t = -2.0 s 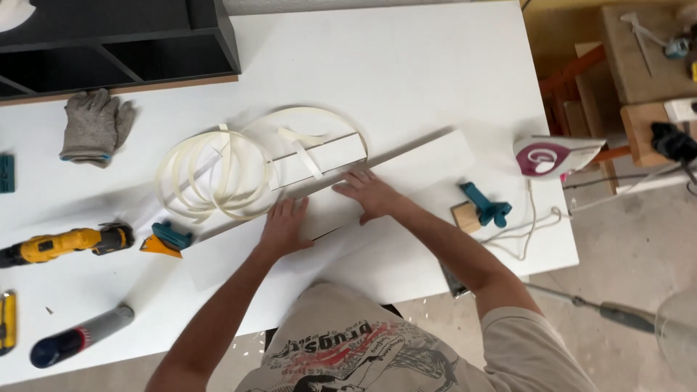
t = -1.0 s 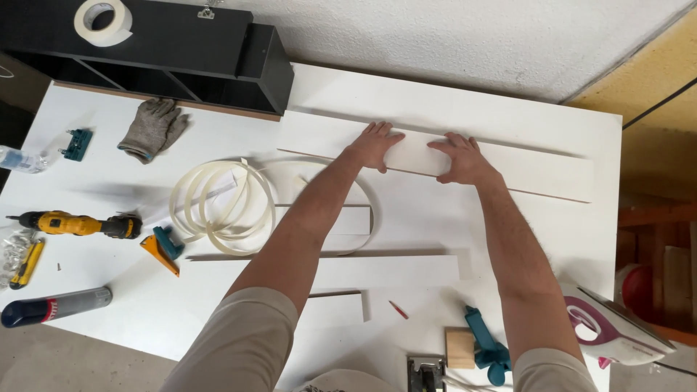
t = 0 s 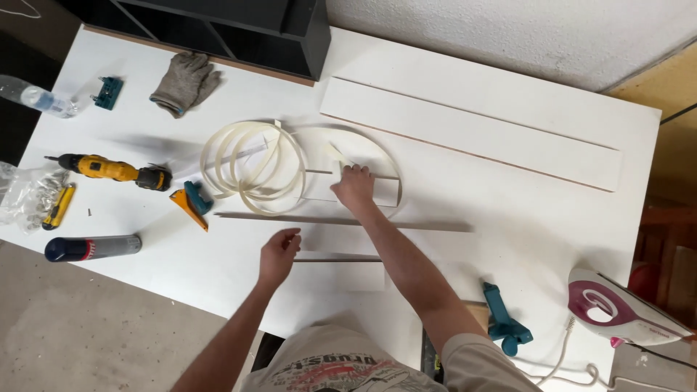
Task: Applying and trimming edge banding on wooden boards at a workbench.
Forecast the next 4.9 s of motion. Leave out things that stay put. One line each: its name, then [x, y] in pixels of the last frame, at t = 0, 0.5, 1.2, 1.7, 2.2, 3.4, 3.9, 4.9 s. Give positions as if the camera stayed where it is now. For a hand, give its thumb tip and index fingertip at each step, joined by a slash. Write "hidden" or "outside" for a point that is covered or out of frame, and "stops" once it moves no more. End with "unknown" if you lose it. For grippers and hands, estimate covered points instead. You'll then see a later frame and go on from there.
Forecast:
short edge banding offcut: [339, 156] [329, 160] [335, 149] [351, 96] [349, 102] stops
edge banding loop: [354, 163] [354, 163] [354, 163] [354, 163] [299, 123] [483, 124] [469, 131] [465, 131]
long edge banding strip: [255, 167] [255, 167] [255, 167] [255, 167] [255, 167] [255, 167] [255, 167] [307, 163]
left hand: [298, 237]/[299, 230] [292, 251]/[298, 245] [275, 248]/[282, 244] [245, 222]/[248, 216] [252, 159]/[253, 145] [318, 198]/[319, 197] [241, 186]/[242, 183] [211, 157]/[212, 153]
right hand: [335, 185]/[347, 178] [334, 181]/[342, 180] [345, 152]/[348, 148] [348, 99]/[358, 101] [333, 121]/[329, 114] [470, 158]/[465, 163] [459, 166]/[462, 171] [295, 133]/[296, 127]

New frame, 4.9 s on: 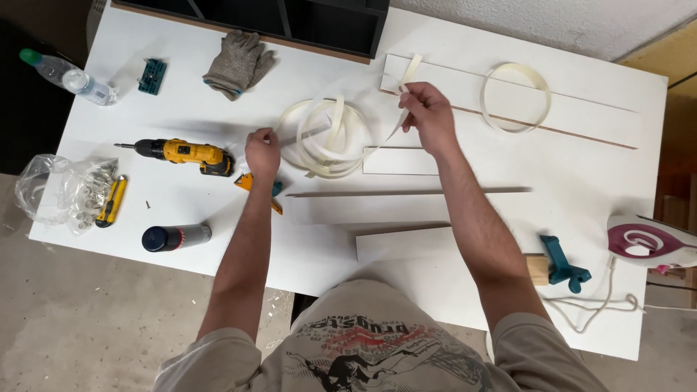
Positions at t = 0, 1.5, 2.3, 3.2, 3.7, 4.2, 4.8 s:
long edge banding strip: [390, 131] [488, 152] [496, 125] [517, 128] [443, 62] [532, 142] [617, 48]
left hand: [274, 134]/[272, 130] [384, 130]/[375, 130] [367, 104]/[370, 103] [369, 101]/[373, 96] unknown
right hand: [407, 95]/[404, 90] [586, 182]/[583, 178] [614, 158]/[614, 159] [650, 169]/[640, 157] [635, 175]/[623, 166] [509, 203]/[470, 194] [563, 78]/[563, 91]

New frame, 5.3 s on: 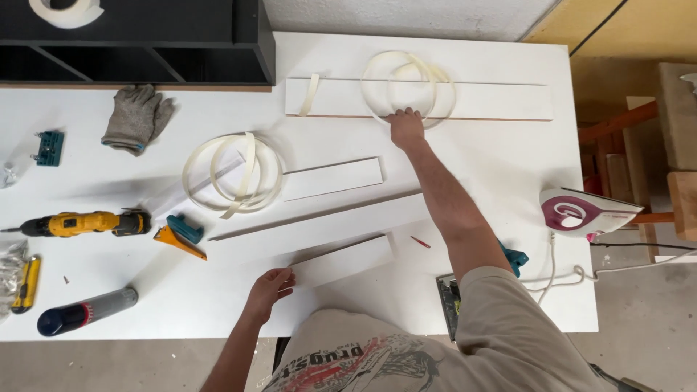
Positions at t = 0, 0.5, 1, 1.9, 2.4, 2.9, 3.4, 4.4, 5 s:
coiled edge banding strips: [233, 173] [233, 173] [228, 179] outside [154, 210] [329, 205] [313, 210] [346, 210] [320, 192]
curved edge banding strip: hidden hidden hidden [183, 200] [183, 200] [183, 200] [183, 200] [240, 178] [267, 162]
left hand: [290, 269]/[292, 271] [254, 226]/[252, 219] [223, 178]/[225, 171] outside [46, 204]/[29, 197] [190, 177]/[184, 176] [173, 145]/[161, 126] [248, 211]/[239, 199] [237, 197]/[235, 192]
right hand: [394, 124]/[389, 121] [328, 201]/[324, 184] [293, 247]/[291, 236] [245, 196]/[267, 172] [233, 264]/[232, 251] [334, 256]/[330, 254] [324, 237]/[318, 238] [355, 231]/[348, 220] [313, 230]/[307, 229]

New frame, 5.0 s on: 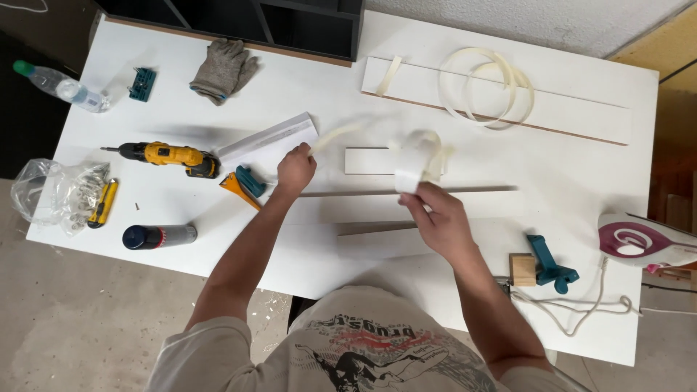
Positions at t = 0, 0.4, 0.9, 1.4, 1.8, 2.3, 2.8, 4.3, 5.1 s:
narrow long white board: [390, 207] [390, 207] [390, 207] [390, 207] [390, 207] [390, 207] [390, 207] [431, 182] [452, 147]
short white board: [381, 161] [381, 161] [381, 161] [381, 161] [381, 161] [381, 161] hidden [486, 187] [381, 124]
short white board: [387, 244] [387, 244] [387, 244] [387, 244] [398, 243] [411, 209] [408, 159] [422, 186] [452, 143]
coiled edge banding strips: [419, 161] [290, 92] [315, 92] stops
curved edge banding strip: [340, 133] [262, 231] [269, 240] [370, 224] [475, 252] [486, 255] [482, 269] [531, 186] [534, 179]
left hand: [307, 161]/[306, 155] [266, 239]/[267, 236] [267, 244]/[270, 246] [360, 247]/[353, 242] [385, 265]/[387, 233] [388, 226]/[402, 200] [389, 175]/[402, 148] [350, 197]/[361, 158] [385, 166]/[386, 139]
right hand: [406, 196]/[400, 194] [326, 125]/[324, 125] [325, 168]/[327, 165] [358, 236]/[358, 233] [467, 263]/[467, 266] [486, 274]/[482, 274] [482, 289]/[477, 288] [501, 205]/[499, 175] [512, 204]/[521, 199]

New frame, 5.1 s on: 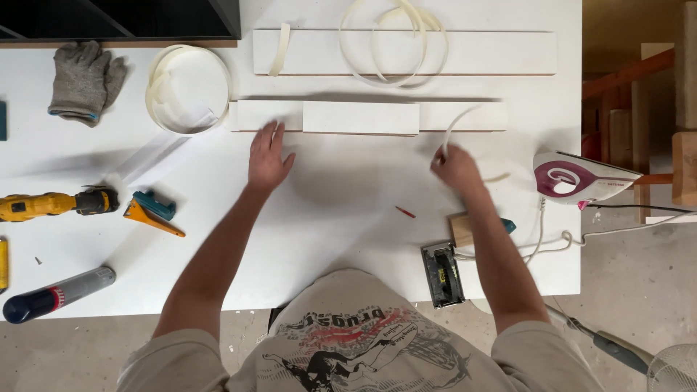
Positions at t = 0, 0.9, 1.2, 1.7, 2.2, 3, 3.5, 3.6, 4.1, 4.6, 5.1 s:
curved edge banding strip: [451, 136] [199, 151] [167, 111] [262, 214] [309, 274] outside outside outside outside outside outside
folded white paper sheet: [158, 152] [158, 152] [159, 149] [165, 151] [293, 244] [410, 365] outside outside outside outside outside
orange scraper: [149, 218] [129, 217] [134, 229] stops
teal edge trimmer half: [155, 205] [143, 193] [141, 195] [138, 198] stops
left hand: [291, 157]/[283, 128] [190, 200]/[178, 193] [166, 161]/[158, 149] [135, 176]/[142, 174] [249, 244]/[238, 217] [347, 358]/[353, 334] [303, 187]/[286, 149] [336, 196]/[328, 154] [351, 310]/[365, 294] [411, 216]/[423, 175] [369, 279]/[374, 259]
right hand: [431, 169]/[440, 160] [209, 177]/[216, 165] [157, 139]/[167, 137] [244, 232]/[250, 240] [308, 243]/[313, 271] [420, 375]/[423, 386] outside outside outside outside outside

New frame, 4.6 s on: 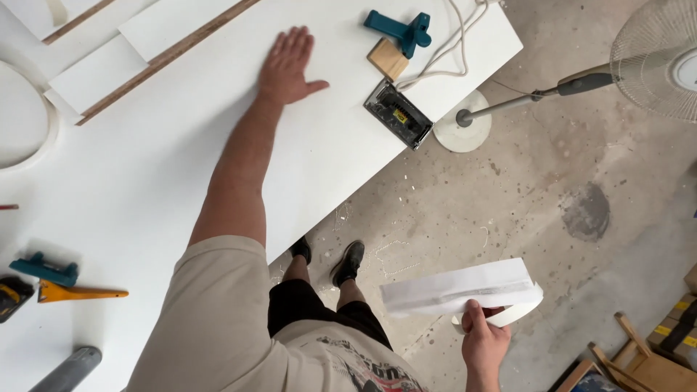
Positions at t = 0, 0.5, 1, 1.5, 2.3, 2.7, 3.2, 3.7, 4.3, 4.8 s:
curved edge banding strip: [514, 314] [517, 276] [483, 244] [467, 239] [477, 225] [476, 227] [429, 195] [465, 195] [476, 226] [471, 224]
folded white paper sheet: [457, 290] [454, 274] [423, 269] [403, 277] [447, 265] [439, 280] [437, 248] [449, 233] [458, 257] [460, 258]
orange scraper: [76, 293] [76, 293] [76, 293] [76, 293] [370, 235] [417, 257] [369, 248] [315, 217] [305, 158] [305, 159]
left hand: [329, 86]/[312, 38] [339, 177]/[329, 154] [167, 234]/[112, 252] [159, 300]/[162, 310] [357, 245]/[349, 231] [393, 261]/[389, 247] [352, 258]/[346, 246] [300, 226]/[294, 209] [292, 166]/[296, 157] [293, 165]/[295, 157]
right hand: [473, 299]/[472, 330] [463, 274]/[466, 299] [439, 258]/[447, 267] [424, 260]/[434, 275] [454, 251]/[472, 234] [437, 246]/[428, 239] [425, 228]/[430, 225] [446, 225]/[449, 218] [456, 255]/[458, 246] [456, 252]/[458, 244]

